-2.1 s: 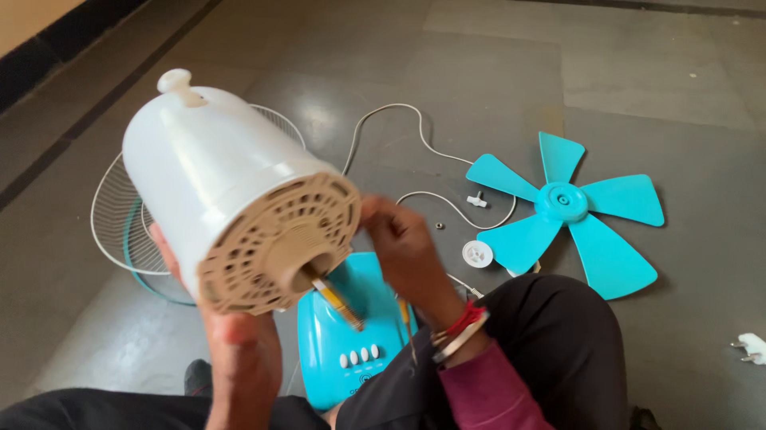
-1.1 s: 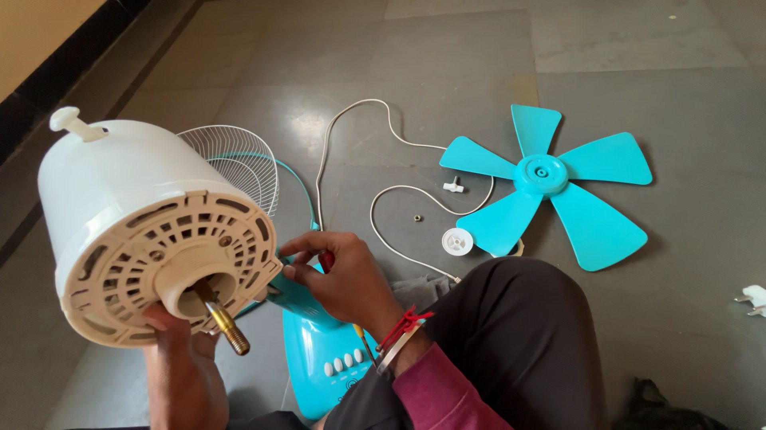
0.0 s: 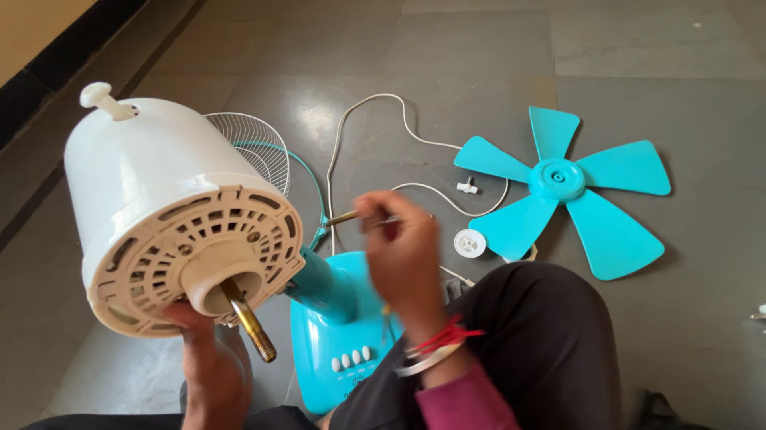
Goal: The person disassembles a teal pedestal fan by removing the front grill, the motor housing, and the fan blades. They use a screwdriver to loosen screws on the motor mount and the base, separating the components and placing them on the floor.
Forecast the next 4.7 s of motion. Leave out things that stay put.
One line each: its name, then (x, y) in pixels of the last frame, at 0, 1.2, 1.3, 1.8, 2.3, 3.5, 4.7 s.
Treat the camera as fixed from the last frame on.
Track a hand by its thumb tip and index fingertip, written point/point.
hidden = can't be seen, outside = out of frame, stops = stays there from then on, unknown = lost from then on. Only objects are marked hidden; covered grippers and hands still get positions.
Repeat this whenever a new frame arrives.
white fan motor housing: (180, 215) (190, 211) (178, 213) (165, 218) (180, 195) (170, 200) (207, 127)
teal fan base with neck: (342, 332) (342, 332) (342, 332) (327, 349) (324, 348) (342, 334) (321, 336)
red and yellow screwdriver: (387, 309) (393, 245) (394, 241) (363, 284) (338, 282) (376, 299) (380, 312)
brass bolt: (343, 217) hidden hidden hidden hidden (436, 248) (436, 248)
left hand: (170, 308)/(200, 257) (131, 375)/(146, 243) (96, 369)/(95, 236) (160, 310)/(56, 212) (131, 208)/(163, 172) (145, 298)/(162, 216) (132, 116)/(208, 134)
right hand: (356, 207)/(353, 210) (394, 222)/(403, 210) (348, 193)/(341, 180) (291, 199)/(271, 210) (287, 167)/(274, 228) (290, 283)/(280, 233) (287, 296)/(281, 233)

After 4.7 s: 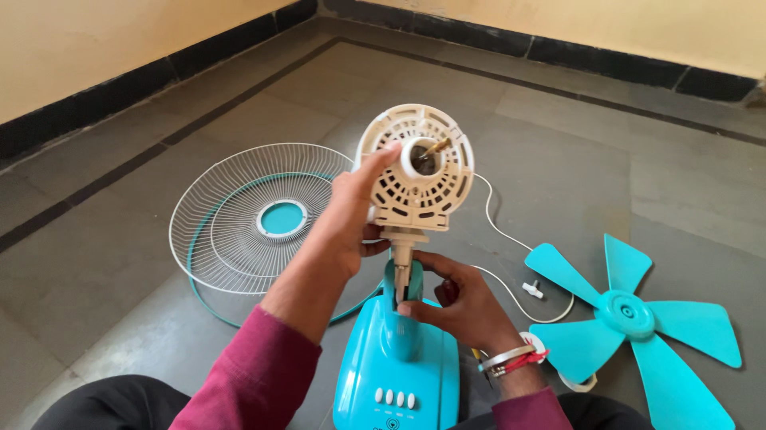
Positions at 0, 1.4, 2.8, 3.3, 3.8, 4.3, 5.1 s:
white fan motor housing: (415, 167) (402, 176) (373, 199) (359, 174) (345, 171) (333, 170) (348, 171)
teal fan base with neck: (400, 361) (376, 349) (466, 329) (462, 328) (457, 331) stops
red and yellow screwdriver: (476, 354) (459, 334) hidden hidden hidden hidden hidden
left hand: (390, 149)/(400, 171) (386, 235)/(332, 166) (356, 233)/(359, 197) (324, 222)/(348, 184) (309, 214)/(343, 179) (295, 231)/(335, 187) (310, 214)/(333, 183)
right hand: (404, 311)/(406, 259) (418, 276)/(419, 275) (397, 280)/(411, 252) (389, 278)/(416, 240) (377, 281)/(404, 238) (375, 281)/(404, 239) (375, 288)/(403, 238)

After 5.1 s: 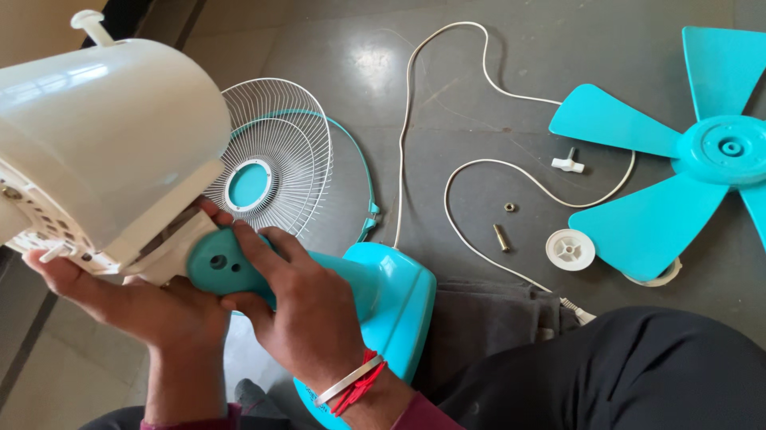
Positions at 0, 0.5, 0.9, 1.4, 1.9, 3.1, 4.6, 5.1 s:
white fan motor housing: (102, 155) (96, 159) (106, 153) (116, 155) (115, 157) (58, 170) (64, 166) (64, 149)
teal fan base with neck: (373, 317) (375, 320) (369, 322) (374, 326) (372, 328) (284, 393) (316, 389) (332, 375)
left hand: (36, 264)/(103, 180) (162, 273)/(184, 196) (202, 251)/(207, 208) (195, 231)/(199, 212) (203, 231)/(202, 209) (198, 261)/(199, 239) (203, 256)/(204, 231) (193, 250)/(201, 224)
right hand: (223, 306)/(235, 220) (223, 308)/(236, 225) (222, 307)/(237, 226) (220, 313)/(231, 226) (220, 315)/(237, 229) (433, 262)/(455, 242) (200, 307)/(222, 304) (195, 304)/(226, 295)

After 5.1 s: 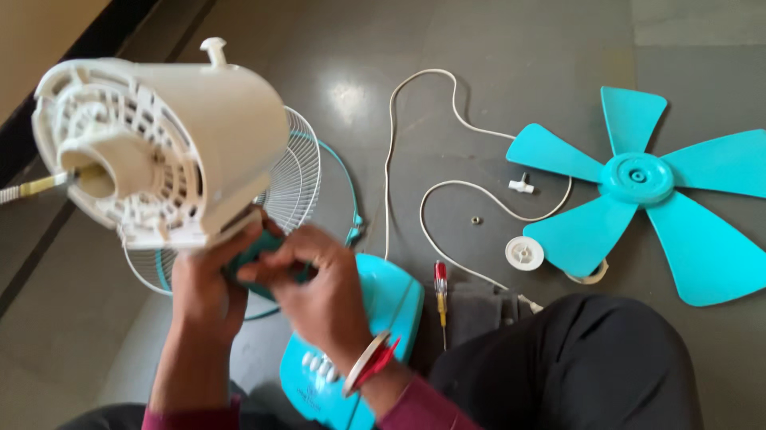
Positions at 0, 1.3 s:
white fan motor housing: (165, 149) (272, 129)
teal fan base with neck: (357, 332) (284, 368)
left hand: (251, 232)/(253, 214) (293, 293)/(279, 236)
right hand: (249, 276)/(273, 270) (327, 255)/(303, 229)

